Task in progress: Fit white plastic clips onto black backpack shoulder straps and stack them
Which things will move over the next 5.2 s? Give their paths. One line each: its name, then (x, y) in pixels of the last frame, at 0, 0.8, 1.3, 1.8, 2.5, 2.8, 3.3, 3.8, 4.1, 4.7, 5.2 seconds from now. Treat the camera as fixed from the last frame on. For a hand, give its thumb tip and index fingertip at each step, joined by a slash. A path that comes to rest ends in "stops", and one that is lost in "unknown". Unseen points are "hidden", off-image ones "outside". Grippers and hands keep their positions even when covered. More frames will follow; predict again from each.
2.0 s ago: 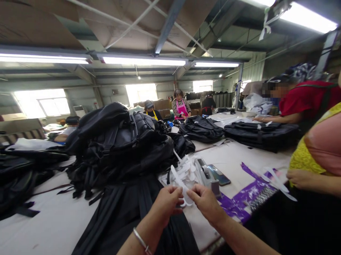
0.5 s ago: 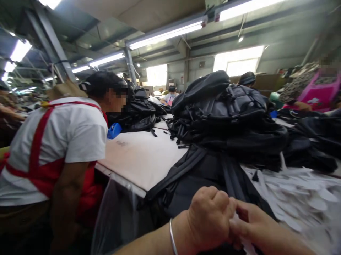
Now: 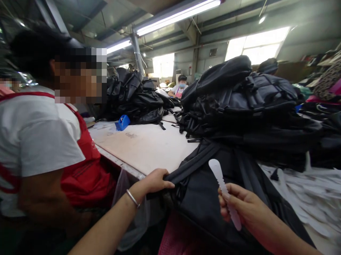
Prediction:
white plastic clip: (224, 191) (206, 144) (202, 150) (201, 143) (199, 145) (196, 163) (194, 172) (193, 174) (193, 174) (205, 175) (202, 174)
left hand: (173, 184)/(170, 181) (210, 122)/(208, 129) (197, 126)/(199, 130) unknown
right hand: (222, 191)/(221, 197) (195, 158)/(194, 158) (193, 160)/(192, 166) (189, 154)/(188, 155) (189, 159)/(189, 162) (194, 161)/(193, 162) (198, 165)/(196, 165) (199, 168)/(197, 167) (199, 169)/(198, 168) (208, 183)/(205, 187) (205, 179)/(206, 190)

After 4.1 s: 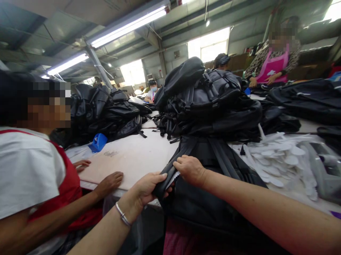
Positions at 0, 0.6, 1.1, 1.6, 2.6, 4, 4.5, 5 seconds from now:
white plastic clip: (174, 177) (183, 174) (181, 174) (182, 177) (182, 183) hidden hidden (189, 175)
black backpack: (208, 186) (208, 188) (207, 185) (206, 186) (204, 184) hidden hidden (202, 168)
right hand: (178, 170)/(177, 169) (187, 180)/(185, 186) (183, 178)/(186, 188) (187, 178)/(186, 179) (180, 185)/(178, 180) (178, 186)/(179, 181) unknown

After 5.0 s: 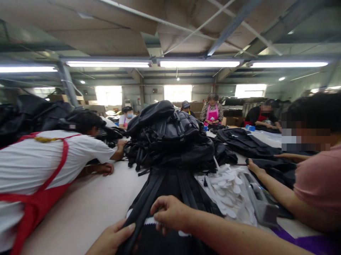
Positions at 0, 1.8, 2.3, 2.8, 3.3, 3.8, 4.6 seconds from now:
white plastic clip: (156, 222) hidden (142, 221) (145, 227) (147, 229) (145, 230) (148, 235)
black backpack: (170, 209) (143, 202) (167, 226) stops
left hand: (139, 224)/(140, 229) (148, 254)/(149, 231) (143, 240)/(147, 236) (151, 238)/(151, 238) (149, 238)/(154, 235) (151, 237)/(153, 239) (146, 245)/(150, 245)

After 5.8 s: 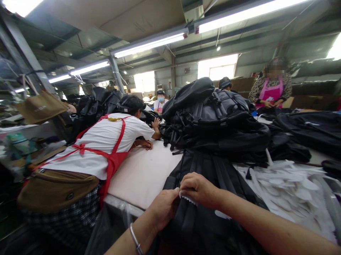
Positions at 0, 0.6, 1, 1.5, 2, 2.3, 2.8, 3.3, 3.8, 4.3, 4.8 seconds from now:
white plastic clip: (187, 198) (188, 198) (191, 202) (189, 201) (177, 188) (171, 187) (183, 199) stops
black backpack: (208, 200) (209, 204) (211, 206) (214, 207) (213, 208) (209, 207) (214, 208) (216, 212) (216, 212) (217, 212) (211, 210)
left hand: (181, 188)/(183, 201) (181, 188)/(177, 198) (185, 192)/(179, 198) (184, 187)/(187, 200) (184, 186)/(177, 175) (176, 185)/(170, 176) (172, 202)/(167, 183) (197, 238)/(208, 231) (187, 221)/(195, 216) outside (177, 178)/(170, 178)
right hand: (180, 194)/(182, 197) (185, 192)/(185, 196) (186, 196)/(185, 201) (218, 178)/(214, 174) (238, 201)/(237, 192) (244, 204)/(242, 194) (265, 226)/(258, 214) outside/(253, 245) outside/(254, 234) outside (268, 211)/(261, 216)

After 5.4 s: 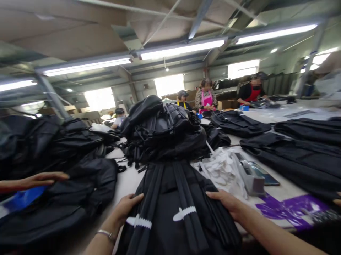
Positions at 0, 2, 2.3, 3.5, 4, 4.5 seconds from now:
black backpack: (170, 211) (183, 194) (224, 167) (238, 98) (238, 110) (244, 128)
right hand: (207, 196)/(203, 195) (241, 203)/(238, 190) (264, 158)/(260, 149) (255, 90)/(257, 86) (238, 121)/(240, 121) unknown

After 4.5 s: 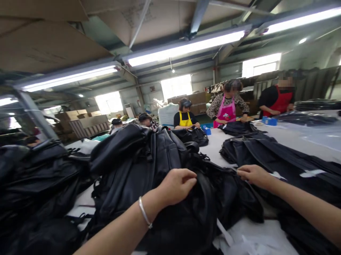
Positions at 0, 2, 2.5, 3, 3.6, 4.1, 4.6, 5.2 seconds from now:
black backpack: (121, 147) outside outside outside outside outside outside outside

